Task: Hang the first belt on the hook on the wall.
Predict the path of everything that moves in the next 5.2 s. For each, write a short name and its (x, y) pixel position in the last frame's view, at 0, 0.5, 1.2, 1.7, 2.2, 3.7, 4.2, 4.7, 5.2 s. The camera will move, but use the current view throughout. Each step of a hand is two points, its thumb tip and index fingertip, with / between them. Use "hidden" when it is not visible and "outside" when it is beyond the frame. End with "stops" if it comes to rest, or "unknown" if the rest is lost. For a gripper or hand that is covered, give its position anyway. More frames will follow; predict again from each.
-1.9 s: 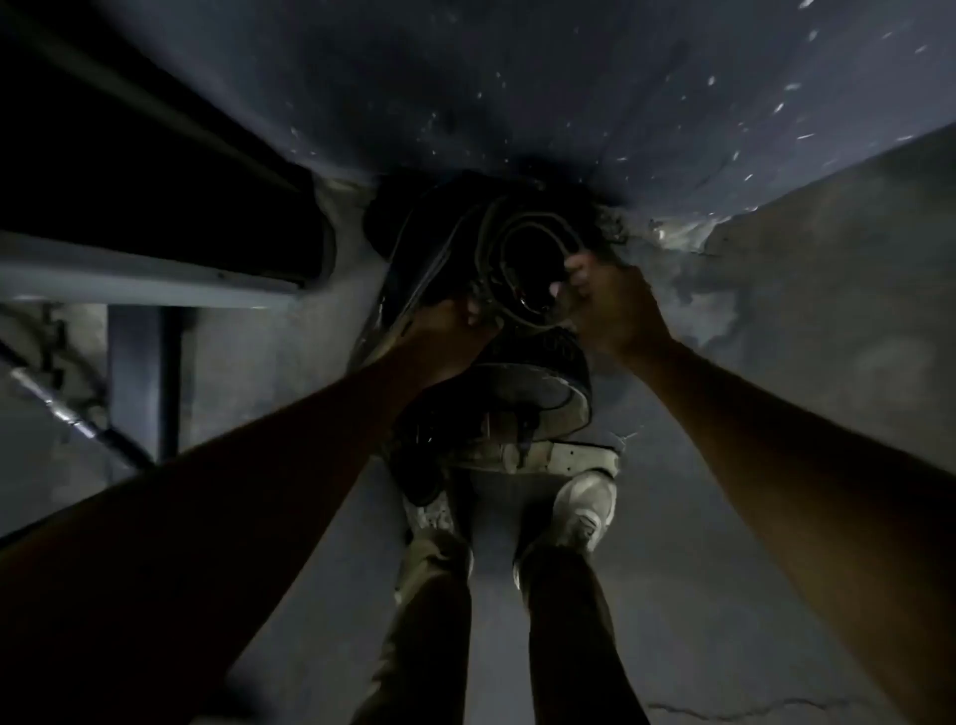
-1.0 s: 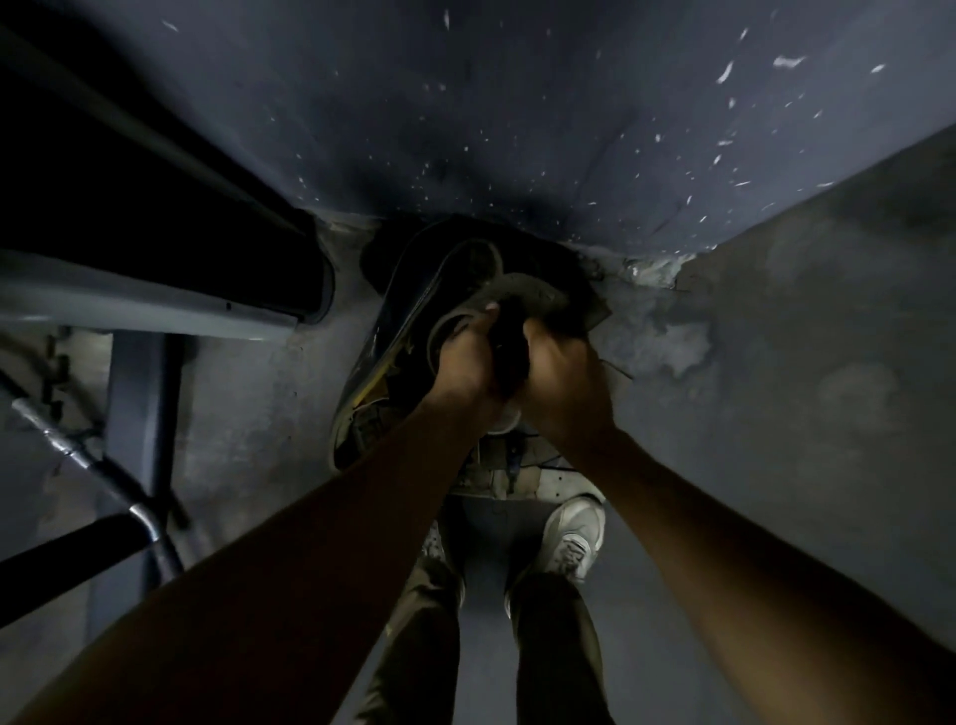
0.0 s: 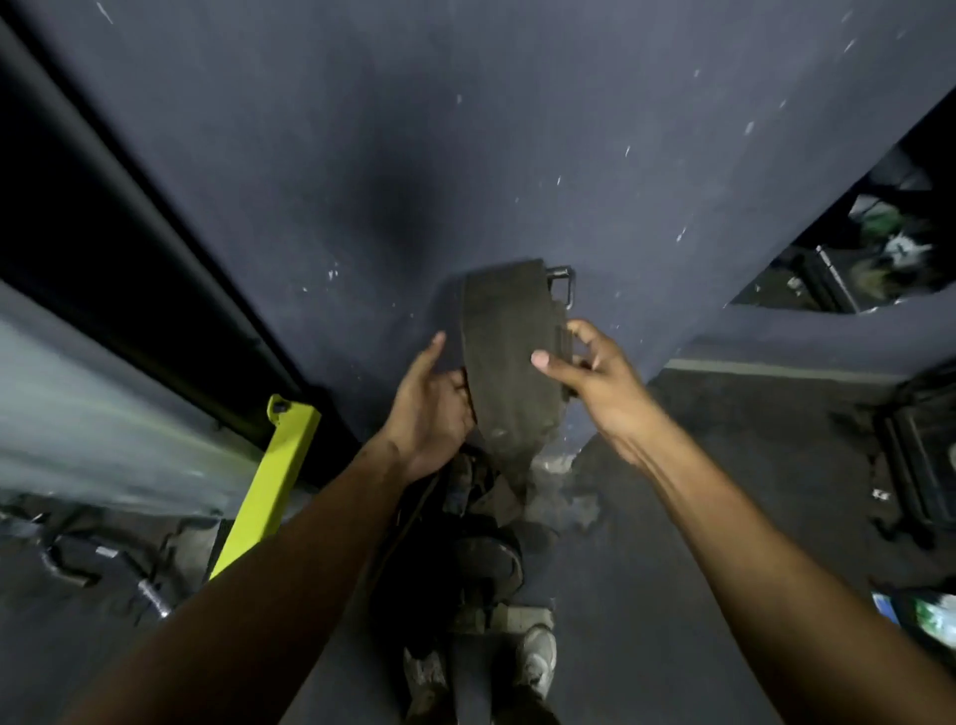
olive green weightlifting belt: (511, 366) (547, 336) (496, 391) (546, 380) (514, 377) outside outside outside hidden
left hand: (461, 337)/(509, 361) (515, 232)/(557, 253) (534, 217)/(544, 277) (542, 360)/(555, 298) (518, 180)/(545, 212) unknown
right hand: (536, 362)/(538, 345) (625, 341)/(598, 321) (494, 395)/(485, 390) (607, 210)/(553, 249) (540, 296)/(524, 275) unknown

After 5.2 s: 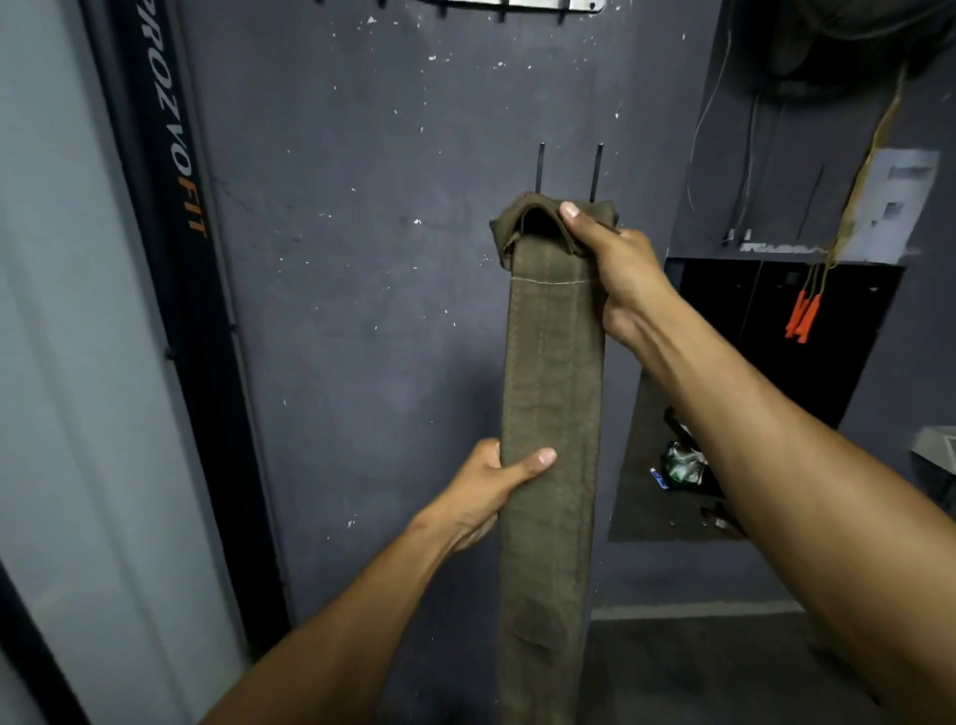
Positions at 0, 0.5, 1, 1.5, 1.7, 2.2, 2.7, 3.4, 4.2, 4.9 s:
olive green weightlifting belt: (548, 493) (547, 461) (546, 463) (528, 528) (521, 527) (508, 516) (511, 499) (513, 505) (557, 490) (566, 281)
left hand: (552, 457)/(557, 452) (542, 566)/(537, 551) (536, 554)/(535, 531) (522, 302)/(536, 317) (514, 322)/(519, 319) (524, 330)/(526, 326) (521, 309)/(529, 303) (521, 323)/(523, 323) (566, 258)/(569, 260) (578, 7)/(568, 40)
right hand: (556, 212)/(547, 231) (578, 183)/(568, 204) (567, 208)/(558, 227) (528, 286)/(517, 301) (532, 284)/(515, 301) (521, 423)/(520, 411) (504, 545)/(501, 522) (548, 429)/(520, 430) (613, 233)/(607, 249) outside/(626, 4)

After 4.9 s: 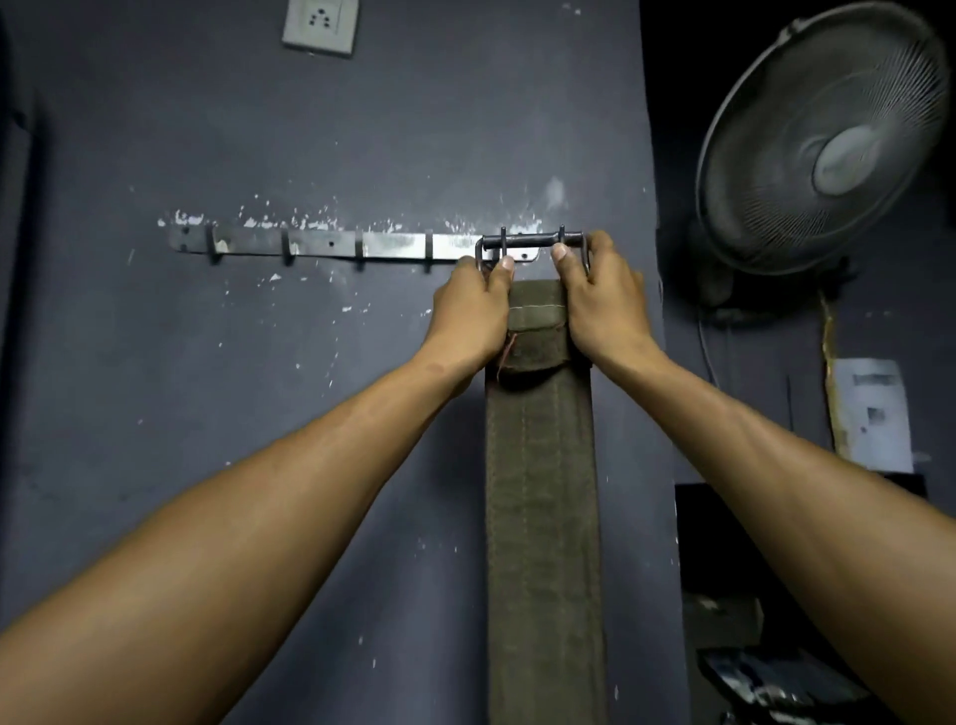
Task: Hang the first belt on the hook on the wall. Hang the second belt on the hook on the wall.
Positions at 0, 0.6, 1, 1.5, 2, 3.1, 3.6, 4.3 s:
olive green weightlifting belt: (544, 553) (555, 490) (559, 504) (507, 577) (511, 600) (498, 679) outside outside
left hand: (504, 253)/(498, 285) (498, 256)/(478, 229) (509, 304)/(475, 270) (480, 402)/(501, 431) (487, 586)/(518, 597) outside unknown
right hand: (560, 244)/(560, 250) (538, 246)/(537, 229) (552, 307)/(547, 319) (524, 416)/(507, 437) (541, 595)/(513, 623) outside unknown

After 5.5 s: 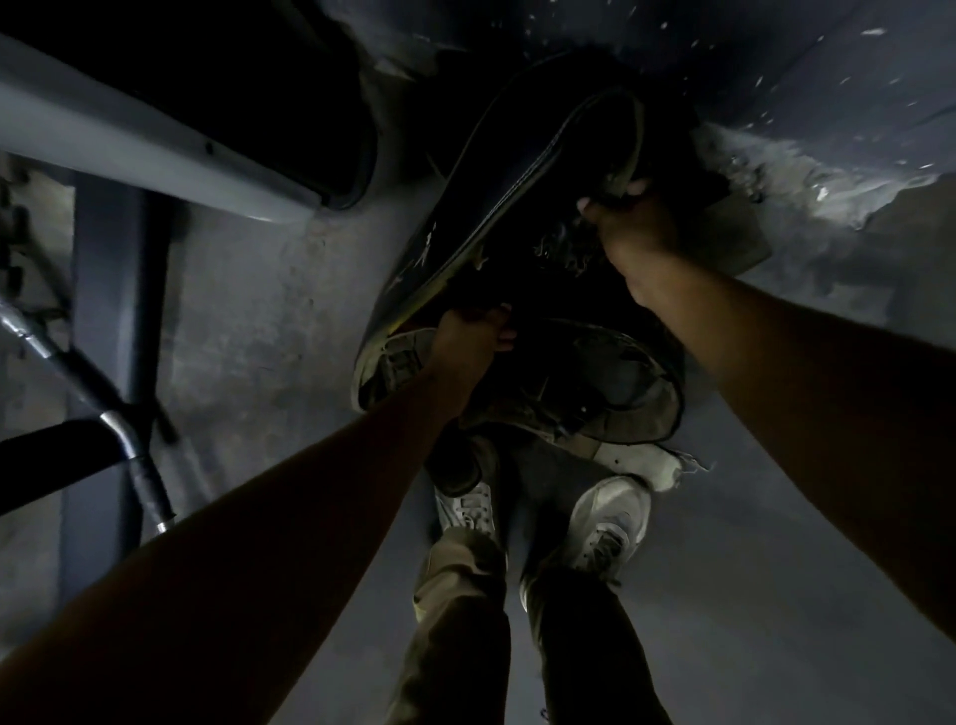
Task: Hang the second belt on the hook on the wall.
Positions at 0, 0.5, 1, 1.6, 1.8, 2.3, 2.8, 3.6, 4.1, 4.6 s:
black leather weightlifting belt: (478, 209) (408, 180) (597, 300) hidden hidden hidden hidden hidden hidden hidden
left hand: (504, 318)/(498, 318) (538, 292)/(530, 304) unknown
right hand: (578, 200)/(620, 190) (586, 186)/(592, 200) outside unknown

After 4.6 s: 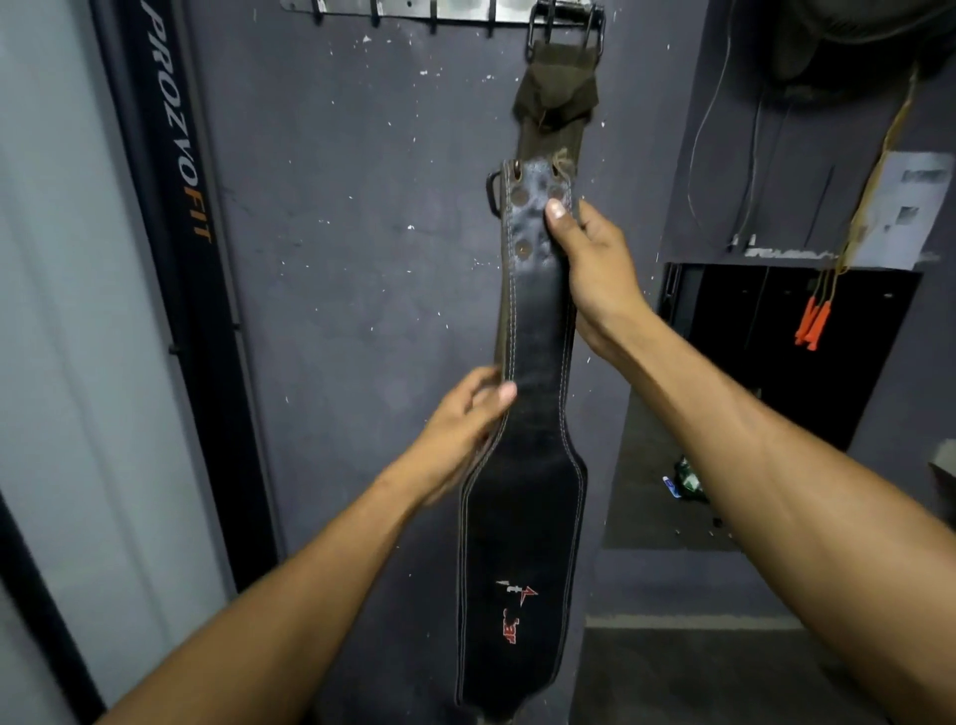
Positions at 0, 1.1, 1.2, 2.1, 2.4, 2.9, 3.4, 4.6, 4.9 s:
black leather weightlifting belt: (520, 561) (490, 584) (489, 590) (520, 600) (534, 619) (516, 547) (460, 429) (493, 289) (502, 284)
left hand: (518, 390)/(512, 379) (512, 270)/(531, 273) (510, 281)/(529, 284) (526, 337)/(543, 331) (523, 353)/(541, 352) (514, 306)/(531, 311) (457, 173)/(473, 207) (481, 20)/(495, 43) (486, 12)/(494, 46)
right hand: (548, 214)/(528, 216) (509, 517)/(505, 499) (506, 533)/(503, 508) (570, 293)/(543, 347) (573, 287)/(563, 317) (531, 284)/(529, 261) (514, 168)/(510, 139) (506, 34)/(527, 9) (514, 35)/(528, 11)

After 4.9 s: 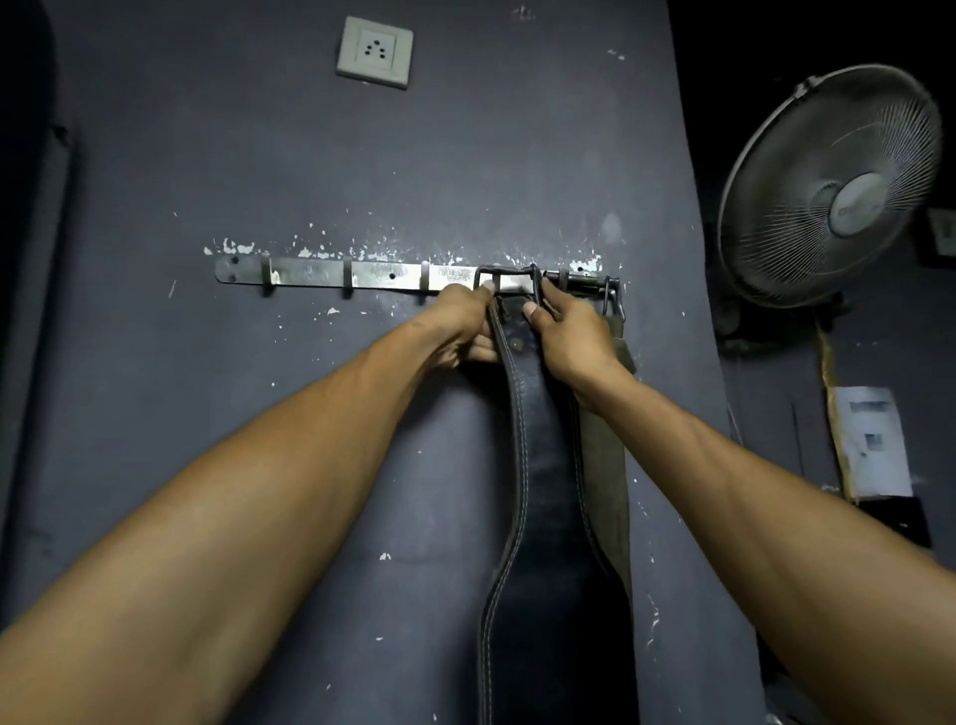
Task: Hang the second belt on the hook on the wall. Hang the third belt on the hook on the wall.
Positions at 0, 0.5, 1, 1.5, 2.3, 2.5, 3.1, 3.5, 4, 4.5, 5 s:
black leather weightlifting belt: (556, 650) (556, 659) (515, 681) outside outside outside outside outside outside stops
left hand: (488, 282)/(502, 315) (481, 284)/(498, 335) (501, 383)/(503, 425) (491, 537)/(499, 579) outside outside outside outside unknown
right hand: (528, 303)/(536, 281) (523, 326)/(538, 298) (537, 388)/(551, 374) (535, 525)/(562, 582) outside outside outside outside unknown

